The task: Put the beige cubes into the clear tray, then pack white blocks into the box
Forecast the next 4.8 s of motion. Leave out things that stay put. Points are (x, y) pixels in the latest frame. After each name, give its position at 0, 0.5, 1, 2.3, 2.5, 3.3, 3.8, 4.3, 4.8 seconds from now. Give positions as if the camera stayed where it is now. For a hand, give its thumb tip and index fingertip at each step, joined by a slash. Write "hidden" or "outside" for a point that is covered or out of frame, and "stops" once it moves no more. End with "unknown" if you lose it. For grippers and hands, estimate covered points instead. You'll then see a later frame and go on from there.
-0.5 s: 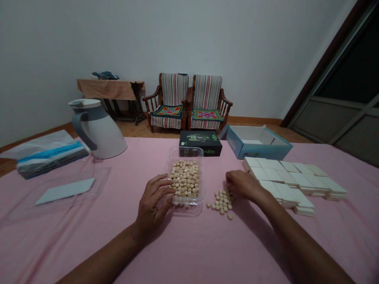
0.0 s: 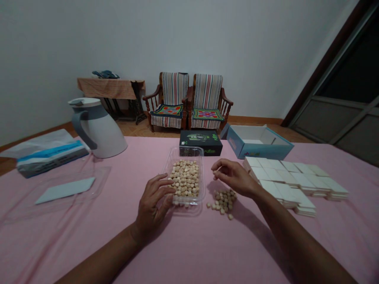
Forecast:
small beige cube: hidden (234, 186) (218, 173) hidden hidden hidden hidden hidden hidden
small beige cube: hidden hidden hidden hidden (230, 188) (219, 174) hidden hidden hidden
right hand: (217, 175)/(214, 172) (239, 182)/(234, 183) (221, 176)/(218, 173) (225, 173)/(222, 172) (236, 185)/(231, 185) (219, 178)/(216, 176) (222, 189)/(219, 190) (217, 176)/(214, 174) (224, 190)/(221, 191)

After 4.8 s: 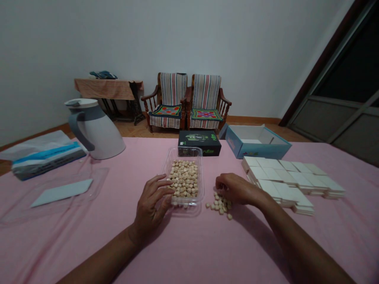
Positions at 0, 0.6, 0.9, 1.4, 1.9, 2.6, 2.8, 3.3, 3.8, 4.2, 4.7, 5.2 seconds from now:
right hand: (222, 191)/(220, 192) (212, 174)/(208, 167) (229, 182)/(222, 182) (226, 185)/(222, 183) (218, 183)/(215, 183) (213, 170)/(210, 165) (215, 187)/(211, 188) (219, 192)/(214, 192) (221, 192)/(217, 193) (219, 201)/(216, 202) (215, 171)/(209, 167) (227, 192)/(224, 193)

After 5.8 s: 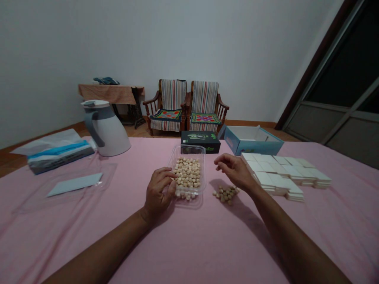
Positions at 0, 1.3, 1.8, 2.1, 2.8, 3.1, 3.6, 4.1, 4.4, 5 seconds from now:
right hand: (217, 167)/(214, 166) (223, 185)/(221, 187) (214, 166)/(208, 162) (227, 190)/(220, 189) (214, 168)/(210, 162) (221, 188)/(217, 189) (217, 180)/(214, 178) (235, 180)/(229, 180) (239, 186)/(234, 186) (223, 168)/(218, 166)

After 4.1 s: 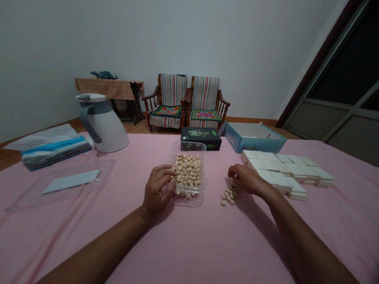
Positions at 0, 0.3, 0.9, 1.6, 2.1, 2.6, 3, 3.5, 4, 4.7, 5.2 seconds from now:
small beige cube: hidden hidden hidden (228, 184) (225, 168) hidden hidden hidden hidden hidden hidden
left hand: (174, 181)/(178, 183) (174, 181)/(178, 183) (174, 181)/(178, 183) (174, 181)/(178, 182) (174, 181)/(178, 183) (172, 180)/(176, 175) (179, 184)/(183, 182) (179, 185)/(182, 183) (179, 186)/(183, 176) (181, 190)/(186, 181) (182, 190)/(185, 183)
right hand: (236, 178)/(230, 178) (240, 183)/(235, 184) (224, 166)/(219, 164) (232, 182)/(230, 181) (224, 171)/(221, 168) (221, 162)/(218, 161) (220, 165)/(218, 165) (218, 167)/(215, 167) (225, 176)/(223, 177) (230, 187)/(227, 188) (219, 164)/(215, 158)

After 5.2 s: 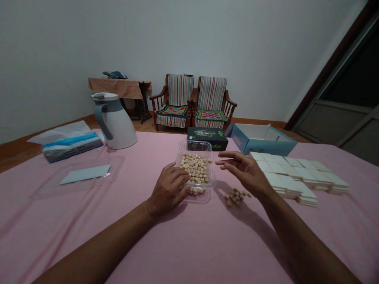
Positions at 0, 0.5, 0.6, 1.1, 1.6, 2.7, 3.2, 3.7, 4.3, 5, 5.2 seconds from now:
left hand: (188, 187)/(191, 181) (187, 187)/(191, 180) (188, 187)/(191, 180) (188, 187)/(191, 181) (188, 187)/(191, 181) (188, 187)/(191, 181) (188, 187)/(191, 181) (188, 187)/(191, 181) (188, 187)/(191, 181) (179, 177)/(183, 165) (179, 177)/(183, 164)
right hand: (226, 164)/(222, 158) (237, 187)/(232, 188) (237, 185)/(233, 186) (225, 167)/(222, 168) (227, 187)/(224, 186) (231, 186)/(228, 186) (241, 184)/(235, 184) (242, 186)/(239, 186) (237, 181)/(230, 180) (228, 179)/(225, 177) (226, 172)/(221, 167)

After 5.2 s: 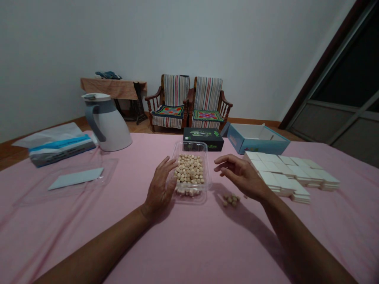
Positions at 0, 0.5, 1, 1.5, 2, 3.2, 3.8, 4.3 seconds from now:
small beige cube: hidden (238, 197) (217, 173) hidden hidden hidden hidden hidden
small beige cube: hidden hidden hidden hidden hidden hidden (220, 198) (212, 190)
right hand: (222, 172)/(217, 167) (245, 196)/(241, 195) (221, 178)/(218, 173) (239, 200)/(232, 195) (228, 181)/(226, 177) (224, 171)/(220, 166) (226, 199)/(219, 196) (239, 210)/(234, 207)

